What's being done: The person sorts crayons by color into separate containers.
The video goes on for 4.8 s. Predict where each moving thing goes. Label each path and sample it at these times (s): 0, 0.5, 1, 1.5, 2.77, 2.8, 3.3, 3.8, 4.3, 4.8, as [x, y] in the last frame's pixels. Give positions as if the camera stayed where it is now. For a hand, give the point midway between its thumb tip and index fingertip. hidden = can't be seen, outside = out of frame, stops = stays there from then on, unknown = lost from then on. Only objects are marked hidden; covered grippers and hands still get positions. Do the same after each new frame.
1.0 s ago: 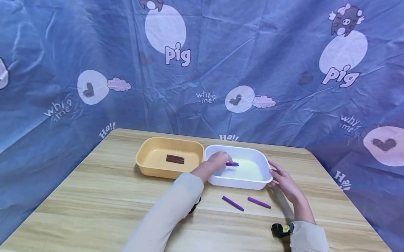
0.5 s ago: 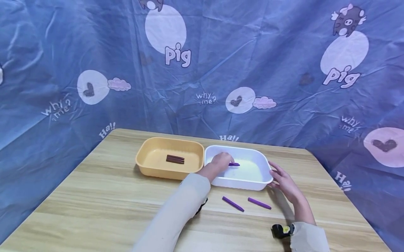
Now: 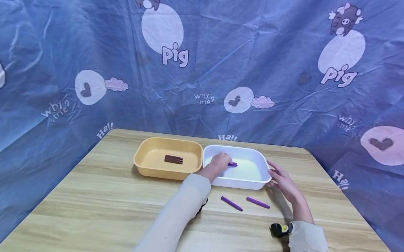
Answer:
purple crayon: [232, 204] [232, 204] [232, 204] [232, 204] [238, 201] [238, 200] [242, 192] [241, 170] [233, 166] [232, 167]
left hand: [234, 166] [233, 164] [236, 181] [240, 207] [240, 203] [241, 202] [243, 192] [241, 172] [235, 166] [236, 168]

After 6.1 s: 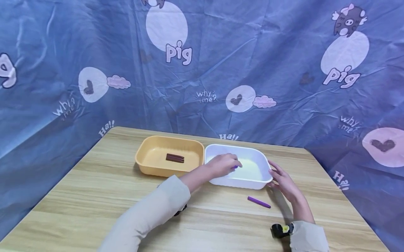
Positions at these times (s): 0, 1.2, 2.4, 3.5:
purple crayon: [259, 202] [261, 203] [261, 197] [237, 166]
left hand: [243, 171] [265, 207] [263, 199] [240, 168]

